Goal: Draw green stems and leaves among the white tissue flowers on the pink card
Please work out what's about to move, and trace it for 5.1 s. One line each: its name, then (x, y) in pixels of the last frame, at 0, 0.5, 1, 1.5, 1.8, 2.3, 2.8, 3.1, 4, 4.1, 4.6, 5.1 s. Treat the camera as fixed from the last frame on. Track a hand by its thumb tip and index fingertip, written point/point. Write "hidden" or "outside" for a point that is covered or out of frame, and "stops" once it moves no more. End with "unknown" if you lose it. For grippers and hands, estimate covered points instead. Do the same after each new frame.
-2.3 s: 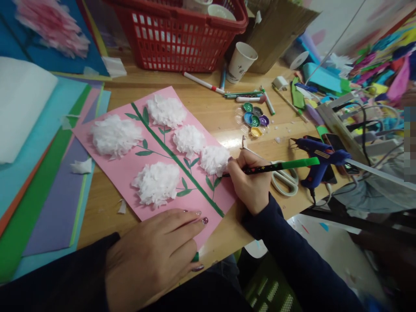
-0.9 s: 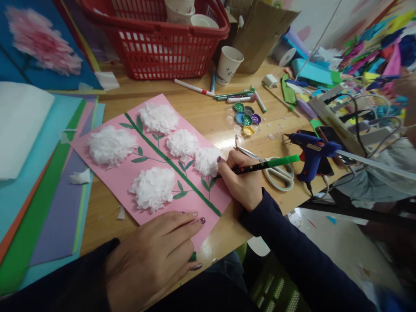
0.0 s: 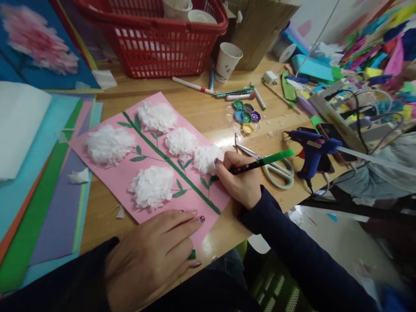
green and black marker pen: (254, 166) (297, 164) (272, 171) (254, 170) (252, 170) (253, 171) (255, 172) (257, 174) (254, 167) stops
left hand: (192, 248)/(199, 243) (193, 251)/(199, 246) (194, 252)/(192, 250) (191, 239)/(189, 250) (193, 244)/(189, 248) (192, 239)/(190, 245) (194, 237)/(191, 244) (194, 238)/(192, 244) (194, 239)/(195, 244) (192, 240)/(194, 245) (194, 242)/(194, 246) (195, 243)/(193, 246)
right hand: (219, 164)/(234, 176) (264, 145)/(274, 164) (208, 159)/(220, 159) (207, 164)/(226, 177) (207, 164)/(223, 174) (208, 167)/(224, 177) (209, 172)/(226, 181) (211, 173)/(226, 182) (207, 167)/(222, 177) (206, 167)/(221, 177) (207, 168)/(222, 178) (209, 170)/(226, 178)

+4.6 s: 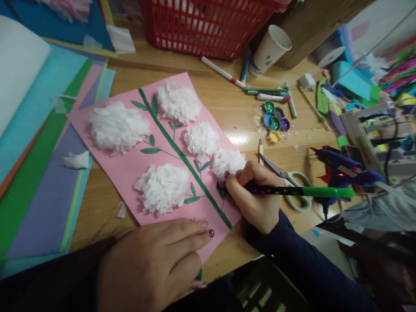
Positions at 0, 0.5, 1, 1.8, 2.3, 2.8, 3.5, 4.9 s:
green and black marker pen: (289, 191) (292, 190) (296, 188) (296, 191) (284, 224) hidden (212, 137) (193, 130)
pink card with white tissue flowers: (162, 153) (162, 153) (162, 153) (162, 153) (183, 167) (181, 166) (179, 161) (179, 161)
green marker cap: (199, 276) (198, 275) (199, 274) (201, 282) (171, 283) (111, 227) (119, 184) (127, 184)
left hand: (208, 269)/(201, 265) (208, 271)/(200, 265) (209, 269)/(199, 264) (210, 278)/(200, 264) (177, 288)/(176, 258) (118, 237)/(129, 203) (119, 184)/(126, 161) (106, 182)/(127, 175)
right hand: (228, 177)/(247, 194) (230, 179)/(250, 195) (232, 180)/(254, 195) (238, 175)/(259, 196) (231, 206)/(247, 227) (282, 197)/(308, 203) (146, 141)/(175, 155) (153, 144)/(170, 149)

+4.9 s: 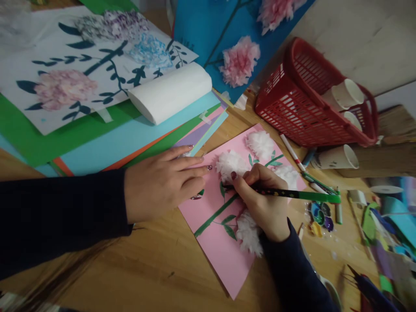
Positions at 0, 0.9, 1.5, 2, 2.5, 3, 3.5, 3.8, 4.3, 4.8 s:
green and black marker pen: (283, 193) (286, 191) (278, 187) (279, 187) (280, 186) (286, 185) (287, 189) (284, 189) (291, 186) (290, 187)
left hand: (193, 183)/(200, 184) (194, 185)/(200, 185) (194, 185)/(200, 184) (194, 184)/(202, 183) (193, 184)/(203, 182) (195, 186)/(205, 181) (193, 185)/(205, 181) (195, 184)/(207, 180) (194, 185)/(206, 180) (192, 183)/(208, 176)
right hand: (235, 177)/(250, 191) (239, 180)/(255, 193) (234, 173)/(250, 188) (236, 177)/(251, 189) (238, 178)/(253, 190) (245, 178)/(261, 191) (243, 179)/(257, 194) (242, 180)/(256, 193) (249, 178)/(262, 190) (248, 177)/(261, 191)

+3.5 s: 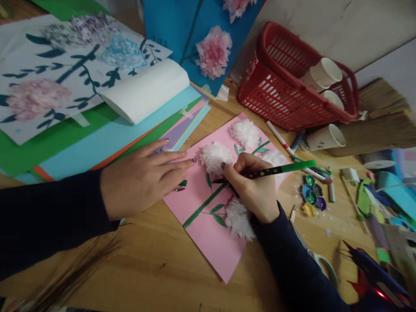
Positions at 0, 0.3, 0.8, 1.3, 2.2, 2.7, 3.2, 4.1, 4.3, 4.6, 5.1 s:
green and black marker pen: (266, 172) (264, 171) (271, 169) (270, 169) (268, 169) (266, 170) (314, 172) (315, 217) (312, 214) stops
green marker cap: (183, 183) (183, 183) (183, 183) (183, 183) (182, 183) (182, 183) (181, 183) (175, 260) (172, 262) hidden hidden
left hand: (176, 178)/(191, 174) (177, 177)/(192, 172) (176, 178)/(190, 172) (174, 176)/(192, 169) (174, 176)/(192, 172) (175, 177)/(193, 173) (173, 177)/(193, 172) (179, 243)/(189, 245) (173, 243)/(180, 247) (163, 241)/(173, 244) (164, 237)/(174, 243)
right hand: (226, 168)/(240, 180) (226, 169)/(239, 179) (233, 166)/(245, 176) (232, 165)/(244, 177) (231, 168)/(244, 179) (228, 171)/(241, 179) (258, 154)/(274, 172) (266, 193)/(286, 214) (262, 188)/(278, 207) (260, 187)/(277, 206) (258, 189)/(274, 207)

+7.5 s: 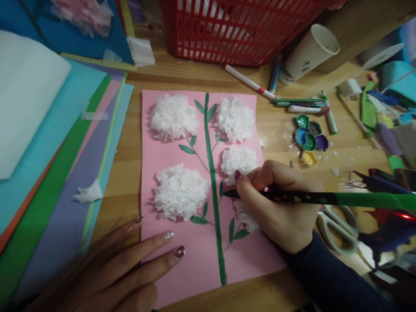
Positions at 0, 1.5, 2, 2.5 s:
green and black marker pen: (322, 198) (329, 193) stops
left hand: (148, 282)/(156, 288) (145, 294)/(144, 297) unknown
right hand: (240, 177)/(266, 203) (257, 175)/(282, 198) (254, 174)/(278, 198) (250, 174)/(275, 200)

